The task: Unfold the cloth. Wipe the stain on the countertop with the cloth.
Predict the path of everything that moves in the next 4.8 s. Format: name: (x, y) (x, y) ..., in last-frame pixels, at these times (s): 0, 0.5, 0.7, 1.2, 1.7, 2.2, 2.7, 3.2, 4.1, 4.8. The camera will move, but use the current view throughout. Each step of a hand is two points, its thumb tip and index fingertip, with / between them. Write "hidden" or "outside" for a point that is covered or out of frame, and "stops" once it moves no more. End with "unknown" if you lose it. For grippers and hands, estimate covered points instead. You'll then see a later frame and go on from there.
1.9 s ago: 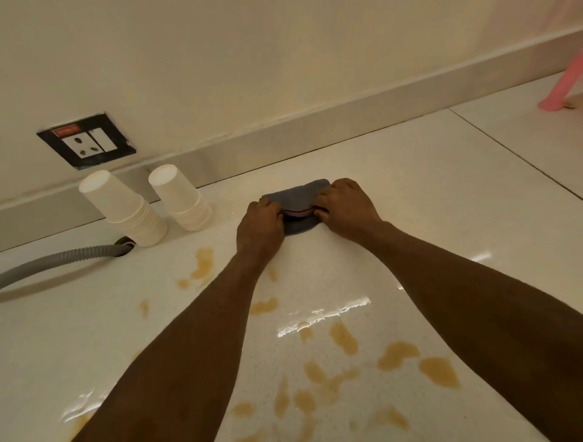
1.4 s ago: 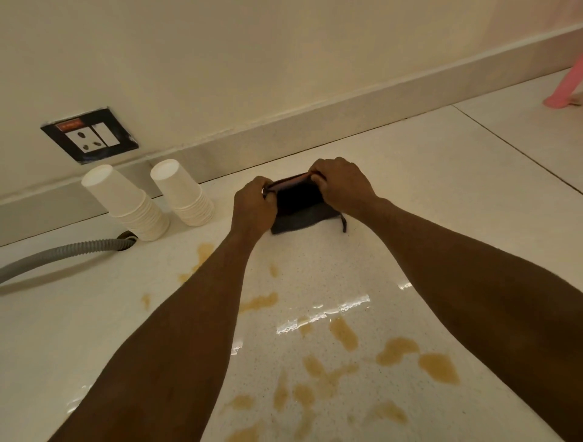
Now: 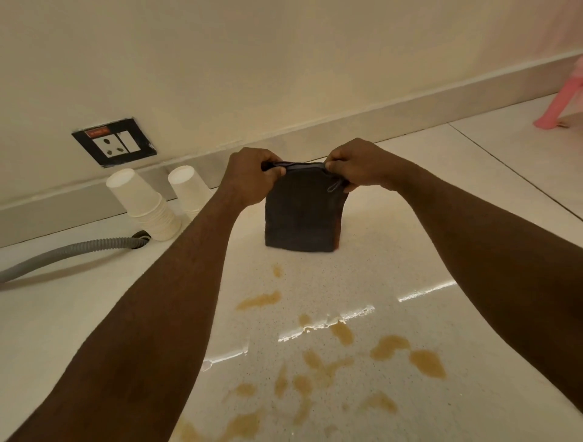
dark gray cloth: (303, 208) (291, 166) (321, 223) (380, 309) (380, 303) (398, 302) (483, 343) (502, 400) (368, 291) (311, 272)
left hand: (282, 164)/(280, 161) (258, 149)/(258, 143) (300, 234)/(300, 225) (357, 323)/(343, 324) (266, 299)/(245, 271) (268, 300)/(244, 270) (269, 303)/(246, 272) (269, 305)/(246, 273) (263, 299)/(244, 271) (106, 328)/(92, 306)
right hand: (328, 163)/(326, 174) (325, 147)/(314, 146) (360, 222)/(354, 219) (417, 310)/(420, 286) (339, 303)/(343, 264) (359, 286)/(373, 256) (426, 318)/(447, 284) (457, 368)/(470, 328) (326, 281)/(336, 253) (273, 272)/(287, 241)

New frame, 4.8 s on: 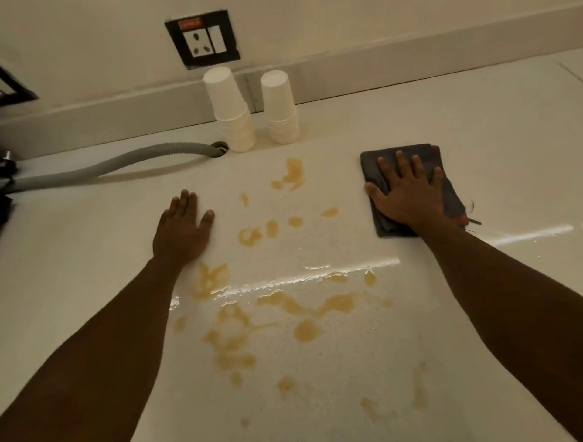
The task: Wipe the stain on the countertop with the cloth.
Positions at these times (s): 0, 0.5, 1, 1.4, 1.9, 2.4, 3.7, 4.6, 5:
dark gray cloth: (408, 190) (390, 228) (322, 196) (377, 173) (331, 239) (272, 216) (326, 222) (267, 240) (163, 305)
left hand: (209, 215)/(191, 195) (219, 206)/(200, 185) (219, 205)/(199, 184) (218, 205)/(199, 184) (218, 206)/(198, 185) (210, 202)/(202, 186) (113, 264)/(107, 243) (80, 325)/(70, 299) (73, 324)/(68, 298)
right hand: (371, 185)/(383, 160) (363, 219)/(355, 190) (290, 197)/(290, 171) (342, 166)/(352, 143) (307, 234)/(298, 204) (239, 221)/(241, 191) (291, 216)/(296, 187) (231, 241)/(236, 209) (114, 324)/(122, 278)

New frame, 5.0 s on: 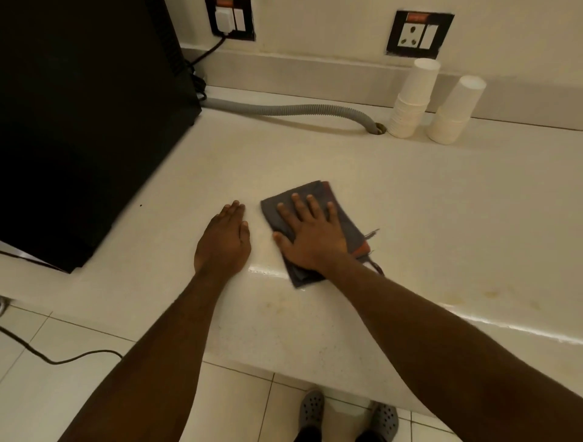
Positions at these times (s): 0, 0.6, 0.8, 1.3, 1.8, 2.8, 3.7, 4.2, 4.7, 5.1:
dark gray cloth: (312, 233) (304, 271) (341, 312) (340, 304) (417, 259) outside outside outside (328, 277) (269, 343)
left hand: (242, 222)/(238, 202) (234, 224)/(238, 202) (242, 225)/(242, 206) (259, 230)/(253, 209) (332, 246)/(322, 219) (422, 265)/(417, 237) (421, 268)/(416, 241) (325, 258)/(319, 233) (211, 244)/(216, 223) (213, 242)/(216, 222)
right hand: (276, 232)/(284, 202) (270, 277)/(270, 241) (312, 320)/(296, 284) (320, 311)/(308, 276) (390, 254)/(389, 225) outside outside (549, 338)/(576, 315) (285, 262)/(304, 234) (237, 351)/(239, 309)

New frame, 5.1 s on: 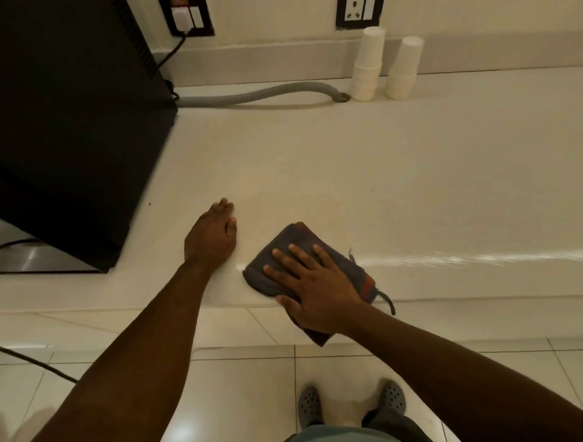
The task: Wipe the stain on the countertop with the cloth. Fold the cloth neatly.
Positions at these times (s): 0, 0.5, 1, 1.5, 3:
dark gray cloth: (307, 281) (429, 232) (441, 227) (437, 228) (526, 110)
left hand: (231, 217)/(227, 201) (279, 218)/(274, 197) (414, 211)/(396, 226) (424, 215)/(406, 214) (509, 107)/(494, 87)
right hand: (283, 292)/(273, 262) (397, 218)/(408, 196) (469, 217)/(485, 225) (459, 218)/(471, 215) (552, 110)/(558, 91)

